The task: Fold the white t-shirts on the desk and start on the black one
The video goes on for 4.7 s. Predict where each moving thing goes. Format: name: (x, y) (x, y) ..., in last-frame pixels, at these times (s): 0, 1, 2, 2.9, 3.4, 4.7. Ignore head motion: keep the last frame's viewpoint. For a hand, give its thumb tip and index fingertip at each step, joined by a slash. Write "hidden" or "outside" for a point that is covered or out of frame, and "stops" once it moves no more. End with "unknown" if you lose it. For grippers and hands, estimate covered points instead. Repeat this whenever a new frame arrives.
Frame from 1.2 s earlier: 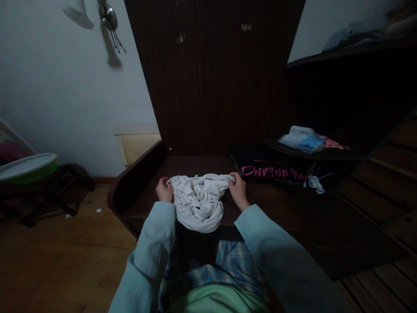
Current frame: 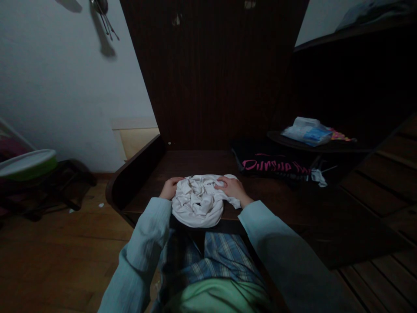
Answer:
white t-shirt: (199, 199) (201, 202) (209, 206) (206, 208) (218, 197) (215, 183)
left hand: (183, 186)/(183, 185) (190, 174)/(185, 177) (222, 194)/(226, 190) (208, 197)/(212, 182) (186, 176)/(184, 171) (168, 162)/(166, 162)
right hand: (217, 186)/(217, 182) (225, 174)/(224, 175) (225, 178)/(223, 175) (207, 201)/(204, 192) (231, 171)/(231, 170) (274, 151)/(269, 150)

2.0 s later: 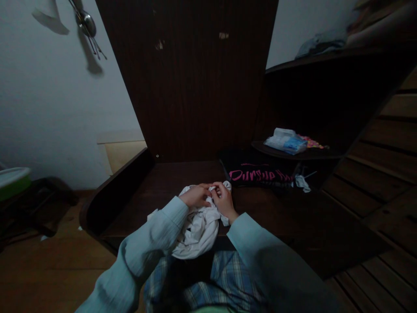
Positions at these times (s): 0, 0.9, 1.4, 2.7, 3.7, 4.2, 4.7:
white t-shirt: (197, 222) (193, 225) (205, 212) (201, 197) (203, 203) (194, 216) (194, 215)
left hand: (210, 207)/(214, 203) (195, 212)/(200, 195) (170, 192)/(169, 187) (150, 179)/(149, 178) (133, 160)/(137, 150) (178, 190)/(171, 175) (172, 201)/(168, 192)
right hand: (213, 190)/(211, 187) (194, 217)/(192, 206) (217, 184)/(216, 182) (256, 161)/(251, 160) (241, 148)/(240, 145) (197, 199)/(199, 180) (202, 201)/(206, 188)

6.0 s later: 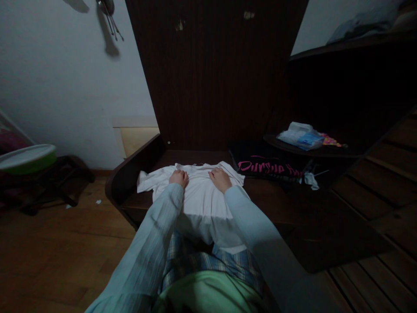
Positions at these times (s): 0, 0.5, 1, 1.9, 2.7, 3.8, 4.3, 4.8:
left hand: (186, 173)/(184, 177) (186, 174)/(181, 164) (175, 178)/(174, 176) (177, 181)/(176, 173) (169, 178)/(167, 178) (174, 175)/(173, 178) stops
right hand: (209, 173)/(210, 176) (211, 172)/(218, 161) (214, 180)/(215, 177) (232, 175)/(238, 175) (241, 196)/(240, 193) (210, 172)/(213, 170) (208, 164)/(210, 163) (202, 170)/(199, 171)

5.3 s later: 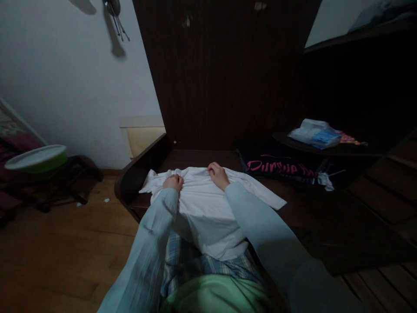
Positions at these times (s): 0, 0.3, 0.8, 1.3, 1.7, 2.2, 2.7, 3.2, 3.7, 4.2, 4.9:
left hand: (180, 177)/(179, 180) (180, 177)/(179, 180) (182, 179)/(181, 179) (197, 187)/(186, 178) (199, 185)/(190, 175) (194, 181)/(188, 173) (166, 180)/(163, 176) (152, 187)/(151, 193) (169, 180)/(166, 181) unknown
right hand: (212, 171)/(207, 172) (213, 171)/(207, 166) (208, 176)/(202, 173) (206, 180)/(207, 172) (203, 178)/(201, 174) (196, 181)/(201, 173) (200, 179)/(201, 170) (200, 177)/(202, 169) (202, 175)/(203, 168) stops

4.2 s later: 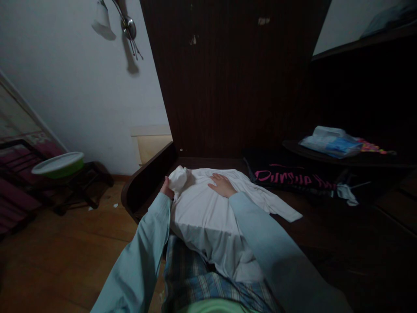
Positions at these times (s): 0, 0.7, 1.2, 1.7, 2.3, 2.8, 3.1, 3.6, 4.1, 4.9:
right hand: (209, 185)/(210, 177) (209, 184)/(210, 177) (213, 185)/(210, 185) (212, 187)/(210, 186) (203, 191)/(207, 196) (203, 192)/(202, 190) (201, 195)/(198, 192) (188, 203)/(190, 197) (183, 208)/(182, 204) (183, 213)/(182, 212)

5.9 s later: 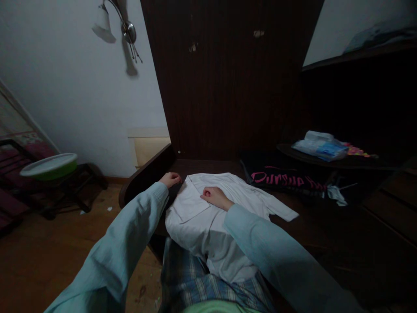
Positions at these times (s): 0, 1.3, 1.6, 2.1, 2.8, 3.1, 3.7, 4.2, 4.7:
left hand: (181, 181)/(180, 185) (186, 177)/(185, 178) (186, 179)/(188, 175) (183, 192)/(184, 185) (182, 185)/(176, 182) (180, 189)/(173, 183) (176, 190)/(173, 182) (188, 182)/(187, 180) (201, 183)/(202, 181)
right hand: (201, 198)/(204, 198) (202, 200)/(204, 201) (201, 198)/(204, 199) (196, 197)/(202, 201) (230, 183)/(230, 181) (235, 175)/(233, 177) (220, 187)/(219, 180) (217, 192)/(219, 183) (217, 192)/(219, 184)

